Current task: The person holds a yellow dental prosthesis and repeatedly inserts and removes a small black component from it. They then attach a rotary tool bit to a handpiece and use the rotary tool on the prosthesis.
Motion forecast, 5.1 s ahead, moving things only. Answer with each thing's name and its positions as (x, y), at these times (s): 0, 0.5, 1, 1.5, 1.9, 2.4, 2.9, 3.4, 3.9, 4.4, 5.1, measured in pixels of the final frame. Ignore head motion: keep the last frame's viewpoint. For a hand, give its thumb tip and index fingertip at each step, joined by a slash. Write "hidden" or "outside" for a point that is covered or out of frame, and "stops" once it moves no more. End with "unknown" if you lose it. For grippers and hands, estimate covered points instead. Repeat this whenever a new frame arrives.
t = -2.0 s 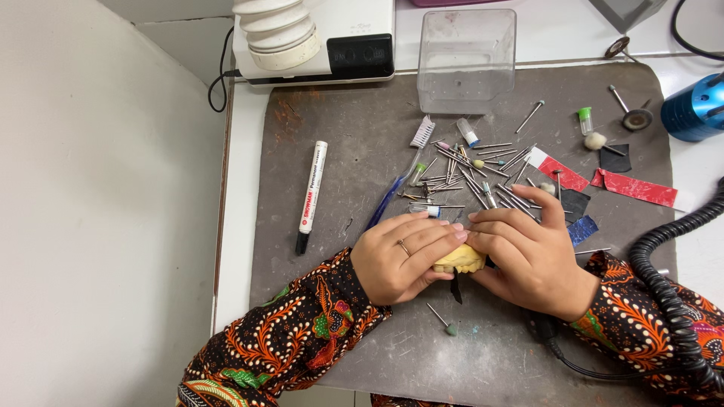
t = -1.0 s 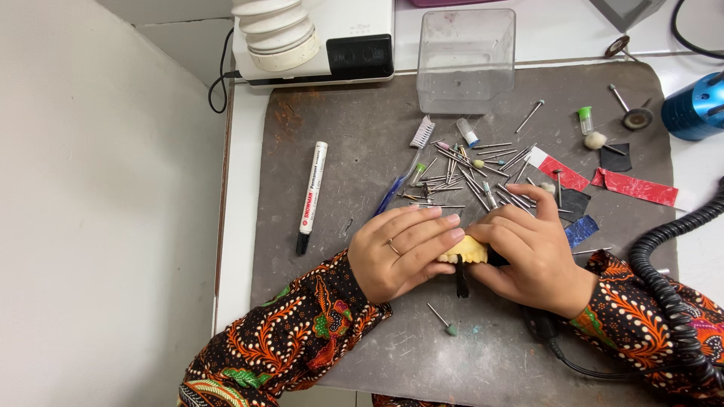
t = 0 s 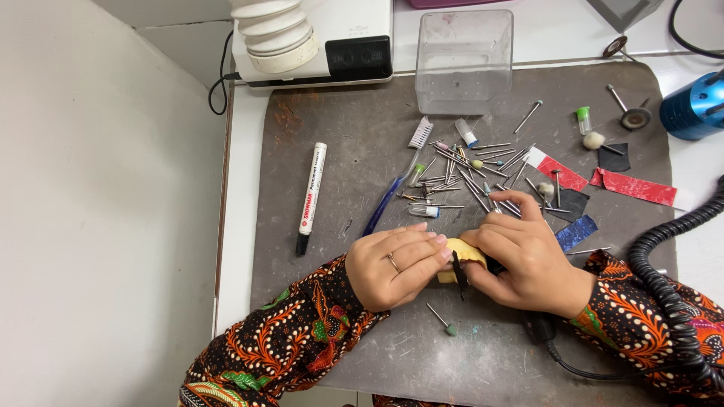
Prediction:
yellow dental model: (462, 258) (459, 264) (460, 263) (461, 260) (454, 251) (451, 256) (452, 264) (446, 281) (450, 281) (480, 276) (480, 276)
left hand: (448, 261)/(450, 250) (445, 267)/(448, 251) (443, 269)/(453, 252) (444, 268)/(452, 251) (446, 265)/(445, 222) (443, 261)/(452, 235) (448, 272)/(456, 240) (447, 273)/(457, 249) (439, 269)/(448, 242) (438, 244)/(443, 226) (432, 237)/(437, 225)
right hand: (467, 263)/(463, 245) (468, 268)/(459, 249) (469, 268)/(459, 249) (467, 264)/(459, 245) (468, 263)/(461, 237) (460, 264)/(443, 278) (478, 266)/(460, 270) (478, 266)/(468, 276) (475, 257)/(453, 261) (474, 248)/(459, 242) (475, 244)/(464, 241)

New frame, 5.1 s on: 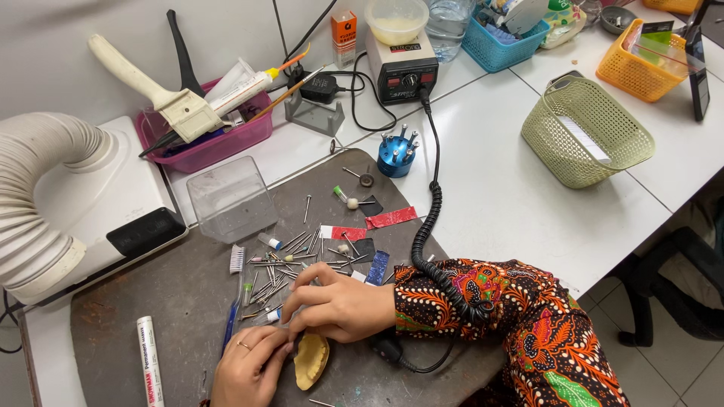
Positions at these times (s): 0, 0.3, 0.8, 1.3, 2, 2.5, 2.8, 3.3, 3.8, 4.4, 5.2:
left hand: (288, 348)/(286, 335) (287, 349)/(287, 334) (292, 345)/(288, 329) (288, 340)/(287, 325) (287, 341)/(284, 327) (291, 343)/(287, 332) (288, 342)/(284, 331) (285, 338)/(282, 325) (287, 338)/(286, 326) (259, 348)/(252, 336) (250, 350)/(241, 341)
right hand: (310, 332)/(296, 336) (308, 324)/(295, 327) (308, 322)/(294, 324) (305, 318)/(292, 322) (304, 320)/(292, 322) (302, 300)/(290, 295) (303, 325)/(275, 277) (309, 334)/(312, 318) (307, 341)/(310, 324) (296, 350)/(293, 335) (323, 315)/(303, 302)

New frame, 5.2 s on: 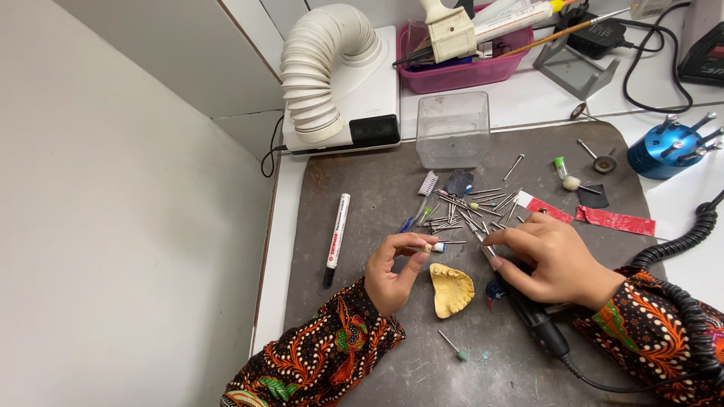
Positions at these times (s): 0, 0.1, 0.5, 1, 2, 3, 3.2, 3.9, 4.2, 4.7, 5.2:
small tooth-colored dental crown: (427, 249) (426, 248) (424, 246) (423, 250) (423, 250) (422, 251) (422, 249) (415, 247) (414, 250) stops
black rotary handpiece: (525, 305) (525, 305) (518, 294) (512, 281) (593, 225) (599, 219) stops
left hand: (425, 254)/(421, 243) (424, 254)/(420, 243) (421, 253)/(416, 242) (421, 256)/(423, 241) (421, 256)/(423, 241) (420, 257)/(423, 241) (421, 257)/(422, 241) (415, 254)/(415, 238) (414, 255)/(415, 241) (414, 256)/(415, 242) (412, 262)/(413, 246)
right hand: (498, 263)/(484, 242) (501, 281)/(482, 252) (510, 287)/(485, 282) (512, 262)/(482, 246) (553, 210)/(542, 189) (559, 204)/(547, 185) (564, 201)/(551, 183) (567, 202)/(551, 186) (565, 204)/(550, 188) (563, 203)/(546, 189) (565, 206)/(546, 194)

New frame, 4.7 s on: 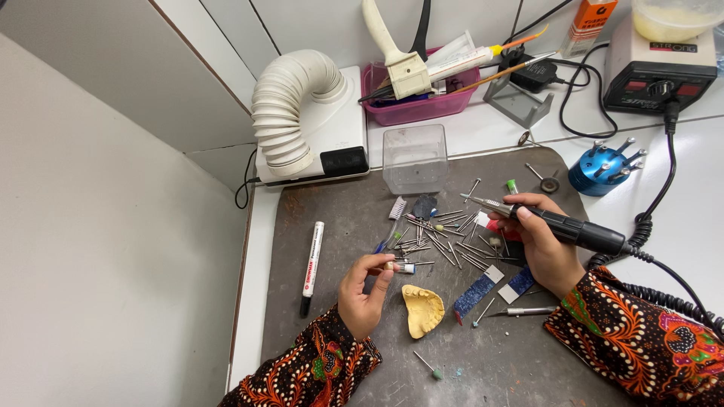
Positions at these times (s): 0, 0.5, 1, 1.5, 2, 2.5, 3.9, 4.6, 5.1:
small tooth-colored dental crown: (389, 266) (389, 269) (389, 269) (390, 271) (395, 277) (411, 292) (413, 292) (411, 290) (416, 298)
black rotary handpiece: (558, 226) (559, 226) (552, 234) (524, 259) (494, 292) stops
left hand: (390, 270)/(390, 256) (388, 275)/(389, 260) (390, 274)/(389, 259) (389, 277)/(390, 262) (394, 282)/(395, 266) (408, 297)/(409, 284) (411, 299)/(414, 285) (409, 298)/(412, 283) (411, 301)/(418, 289)
right hand: (523, 212)/(508, 200) (525, 214)/(508, 204) (518, 222)/(500, 204) (469, 254)/(475, 250) (453, 293)/(446, 274) (454, 295)/(448, 275) (462, 297)/(453, 282) stops

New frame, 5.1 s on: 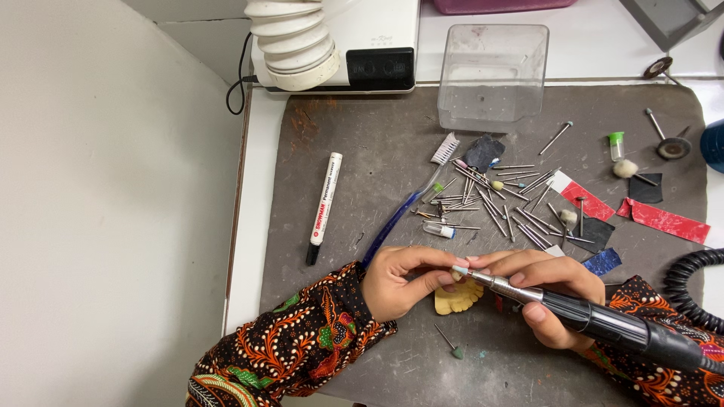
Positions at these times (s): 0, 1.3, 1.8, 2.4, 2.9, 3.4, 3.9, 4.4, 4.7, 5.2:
right hand: (530, 304)/(517, 280) (518, 305)/(512, 281) (514, 310)/(509, 283) (520, 305)/(514, 280) (521, 301)/(514, 276) (526, 301)/(518, 280) (528, 304)/(518, 284) (532, 303)/(520, 283) (530, 301)/(521, 281) (520, 313)/(517, 289)

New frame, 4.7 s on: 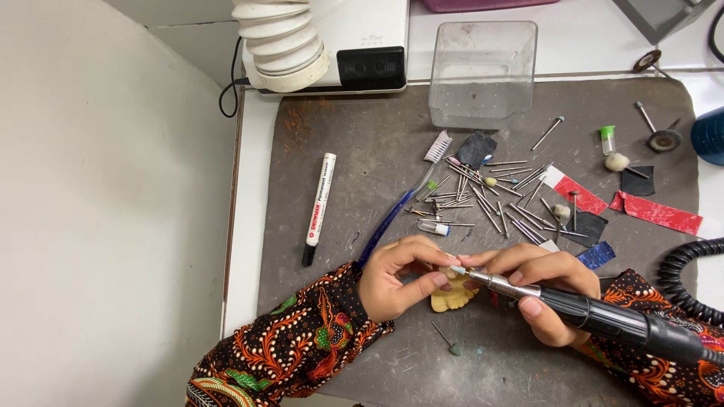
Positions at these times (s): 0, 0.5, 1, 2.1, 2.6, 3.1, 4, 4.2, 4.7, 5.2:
black rotary handpiece: (581, 310) (575, 317) (570, 319) (573, 312) (574, 310) (573, 313) (573, 313) stops
right hand: (526, 297)/(516, 277) (516, 309)/(512, 285) (514, 310)/(514, 286) (516, 300)/(511, 278) (517, 297)/(512, 277) (518, 300)/(512, 280) (517, 301)/(512, 279) (513, 311)/(508, 286) stops

